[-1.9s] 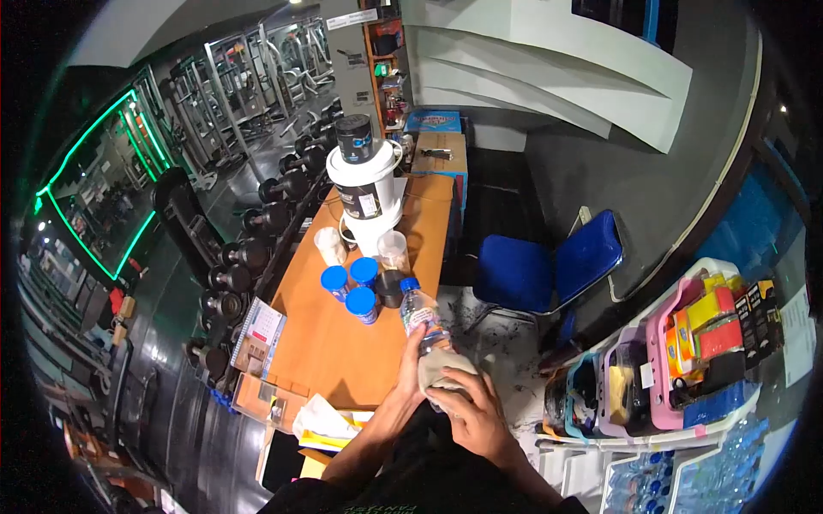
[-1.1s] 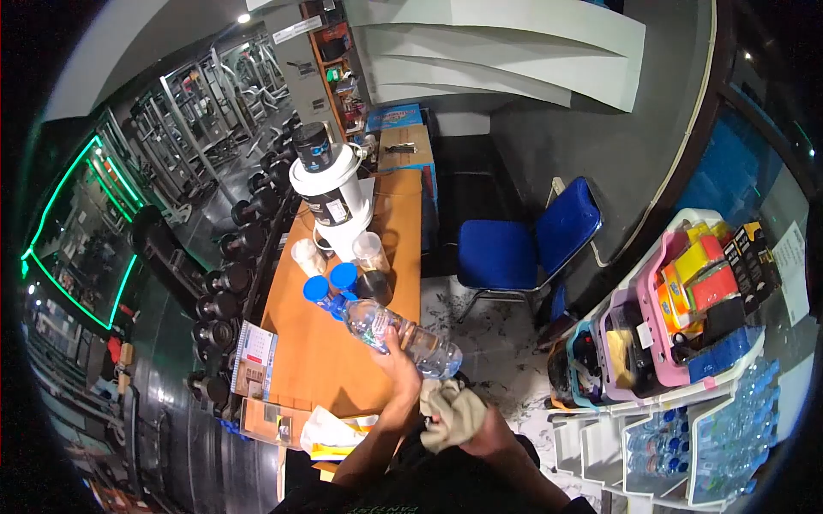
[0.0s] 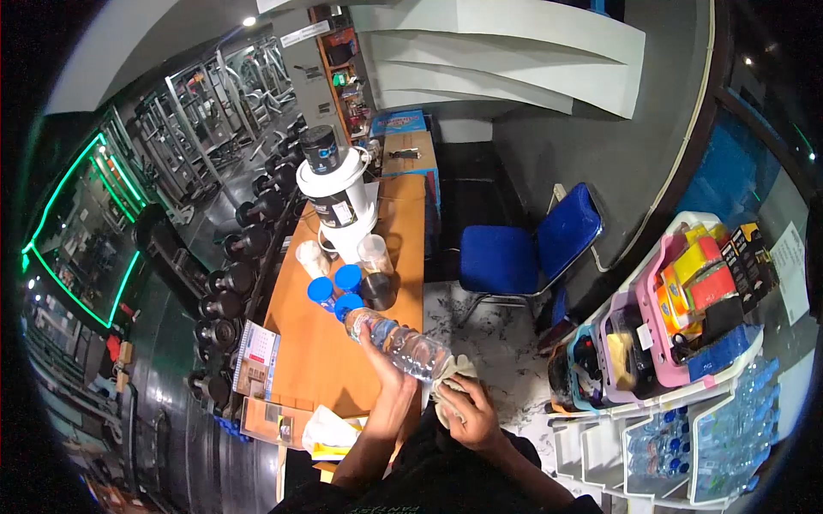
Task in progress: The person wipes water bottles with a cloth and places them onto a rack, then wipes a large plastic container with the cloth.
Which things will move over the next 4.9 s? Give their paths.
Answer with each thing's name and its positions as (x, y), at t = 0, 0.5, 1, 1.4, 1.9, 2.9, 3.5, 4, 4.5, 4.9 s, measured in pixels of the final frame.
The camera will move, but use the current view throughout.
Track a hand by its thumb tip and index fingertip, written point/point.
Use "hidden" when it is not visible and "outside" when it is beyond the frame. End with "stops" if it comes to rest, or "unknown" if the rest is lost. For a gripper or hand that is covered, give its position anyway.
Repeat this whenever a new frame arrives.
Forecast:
clear water bottle with blue cap: (399, 346) (395, 347) (395, 344) (391, 343) (382, 346) (438, 399) (434, 396) (446, 402) (452, 396) (447, 393)
beige cleaning cloth: (454, 385) (454, 373) (465, 368) (447, 399) (464, 385) (467, 350) (457, 360) (469, 365) (476, 358) (480, 341)
left hand: (357, 327)/(393, 327) (355, 332)/(392, 331) (355, 328)/(391, 327) (349, 326)/(387, 326) (361, 337)/(378, 333) (450, 424)/(433, 379) (450, 418)/(433, 375) (459, 424)/(448, 379) (468, 414)/(453, 370) (467, 416)/(447, 373)
right hand: (451, 405)/(444, 385) (445, 403)/(439, 377) (458, 387)/(463, 360) (447, 408)/(442, 388) (474, 388)/(468, 368) (475, 342)/(469, 326) (456, 363)/(456, 341) (469, 366)/(464, 348) (478, 359)/(472, 343) (490, 332)/(476, 320)

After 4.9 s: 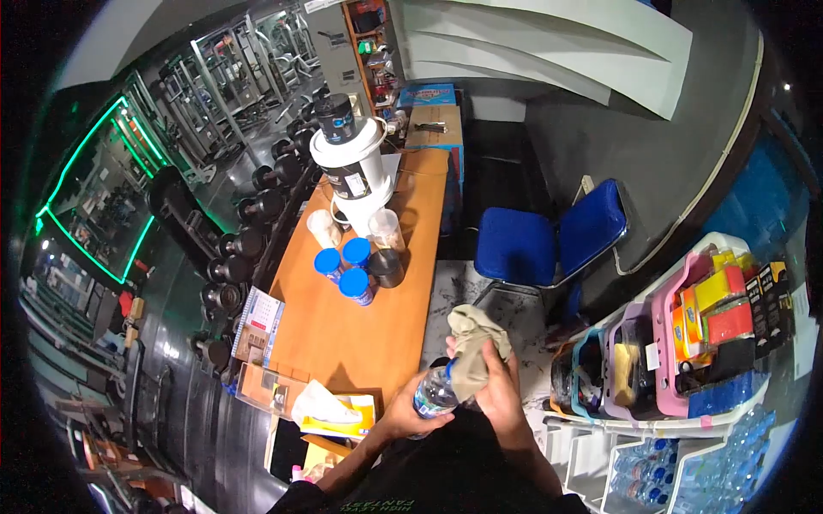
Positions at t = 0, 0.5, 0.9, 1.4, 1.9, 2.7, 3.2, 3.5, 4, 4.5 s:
clear water bottle with blue cap: (435, 392) (434, 402) (418, 392) (429, 446) outside outside outside hidden hidden hidden
beige cleaning cloth: (475, 346) (464, 352) (497, 359) (480, 460) outside outside outside outside outside outside
left hand: (451, 419)/(438, 370) (452, 413)/(442, 371) (426, 394)/(415, 369) (439, 455)/(433, 427) outside outside (646, 495)/(649, 491) (652, 488)/(655, 486) (650, 490)/(652, 488) (637, 493)/(640, 491)
right hand: (486, 339)/(474, 322) (459, 369)/(468, 354) (523, 350)/(518, 332) (498, 439)/(483, 449) outside outside outside outside (637, 508)/(642, 506) outside

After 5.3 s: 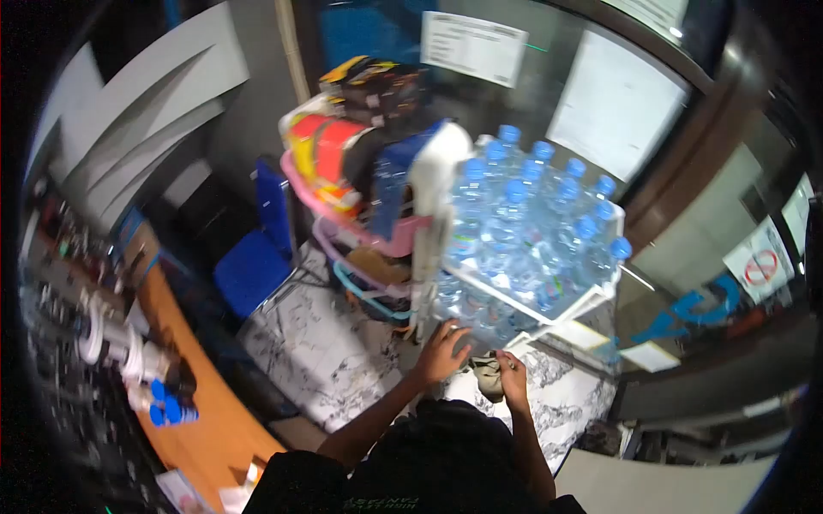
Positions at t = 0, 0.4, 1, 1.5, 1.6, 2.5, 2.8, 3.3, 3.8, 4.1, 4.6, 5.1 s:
beige cleaning cloth: (489, 377) (394, 438) (293, 423) (251, 356) (238, 348) (104, 315) (93, 313) (90, 338) (156, 388) (173, 391) (172, 390) (161, 382)
black supplement jar: (72, 328) (72, 328) (72, 328) (72, 328) (72, 328) (72, 328) (69, 321) (69, 353) (149, 412) stops
left hand: (468, 347)/(468, 330) (350, 449)/(344, 440) (286, 460)/(283, 452) (235, 406)/(234, 401) (233, 406)/(232, 402) (82, 335)/(71, 343) (77, 319)/(58, 336) (75, 350)/(55, 367) (154, 403)/(146, 420) (157, 401)/(146, 421) stops
right hand: (498, 352)/(493, 354) (399, 406)/(377, 416) (290, 403)/(276, 414) (248, 339)/(239, 352) (233, 330)/(228, 345) (91, 314)/(87, 305) (79, 312)/(78, 302) (82, 340)/(78, 333) (147, 391)/(145, 392) (164, 394)/(159, 393) (164, 391)/(156, 392) (153, 384)/(147, 384)

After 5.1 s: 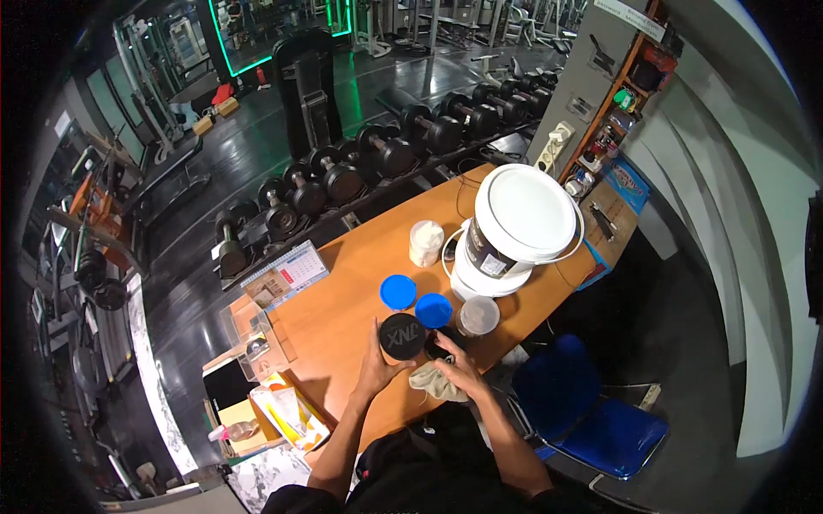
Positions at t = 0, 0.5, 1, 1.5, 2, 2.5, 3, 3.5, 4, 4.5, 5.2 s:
beige cleaning cloth: (436, 382) (530, 330) (526, 292) (530, 296) (509, 351) (483, 408) (454, 461) (422, 445) (415, 456) (422, 475) (407, 508)
large white bucket with black label: (519, 222) (519, 222) (515, 223) (525, 223) (548, 286) (473, 415) (408, 426) (377, 410) (365, 423) (359, 429) (356, 436)
left hand: (415, 365)/(374, 319) (382, 273)/(373, 251) (470, 207)/(481, 216) (475, 211)/(486, 213) (472, 269)/(480, 257) (401, 435)/(403, 411) (348, 429)/(360, 416) (335, 416)/(350, 410) (328, 419)/(328, 406) (324, 428)/(323, 419) (323, 441)/(324, 425)
right hand: (435, 363)/(437, 332) (545, 297)/(538, 300) (535, 267)/(526, 268) (547, 268)/(547, 264) (577, 310)/(569, 306) (530, 417)/(521, 412) (443, 425)/(434, 425) (415, 417)/(409, 415) (435, 436)/(420, 434) (449, 473)/(432, 461) outside/(415, 498)

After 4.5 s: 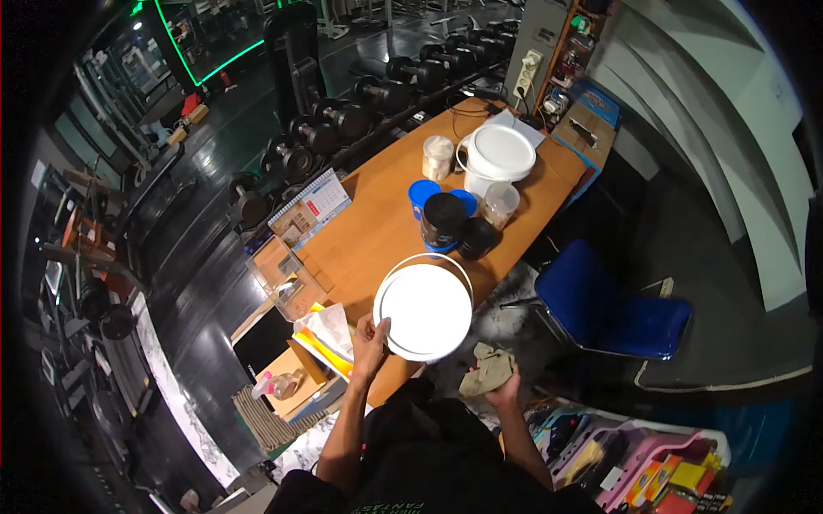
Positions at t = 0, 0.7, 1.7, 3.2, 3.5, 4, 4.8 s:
beige cleaning cloth: (487, 370) (486, 403) (398, 326) (383, 334) (396, 333) (398, 311) (431, 283)
left hand: (387, 320)/(382, 315) (390, 332)/(384, 321) (386, 336)/(375, 314) stops
right hand: (513, 360)/(494, 351) (511, 404)/(491, 389) (395, 342)/(378, 324) (383, 351)/(373, 334) (391, 332)/(392, 313) (391, 333)/(397, 308) (433, 295)/(436, 281)

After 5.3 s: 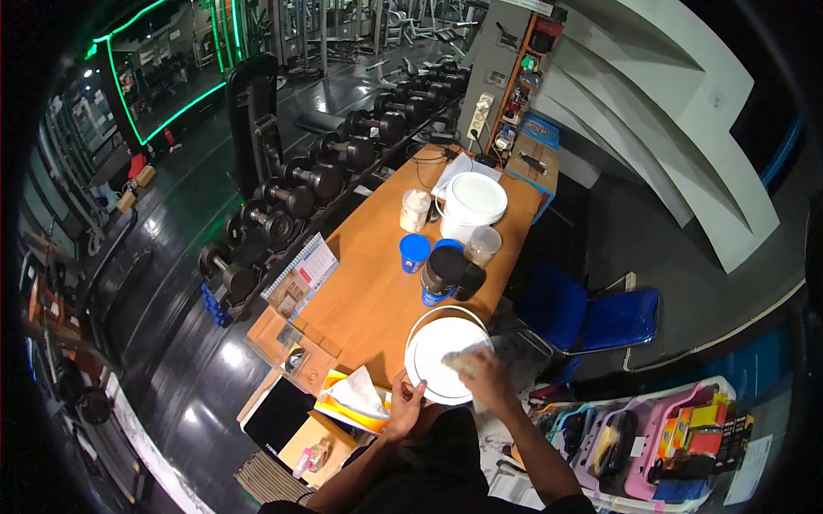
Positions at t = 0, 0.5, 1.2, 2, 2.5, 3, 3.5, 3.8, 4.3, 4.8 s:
beige cleaning cloth: (463, 360) (432, 368) (449, 334) (468, 364) (428, 343) (469, 380) (472, 341) (476, 359) (519, 392) (473, 407)
left hand: (423, 385)/(407, 369) (424, 386)/(410, 369) (422, 387)/(400, 375) (422, 385)/(400, 375) (390, 385)/(402, 375) (420, 386)/(391, 369) (419, 384)/(396, 366) (420, 382)/(400, 369) (420, 381)/(400, 364) (419, 353)/(407, 342)
right hand: (463, 373)/(464, 358) (435, 386)/(426, 374) (445, 351)/(449, 330) (466, 383)/(468, 365) (411, 366)/(401, 350) (474, 410)/(469, 400) (470, 360)/(466, 345) (469, 380)/(472, 363) (531, 390)/(546, 383) (490, 385)/(490, 381)

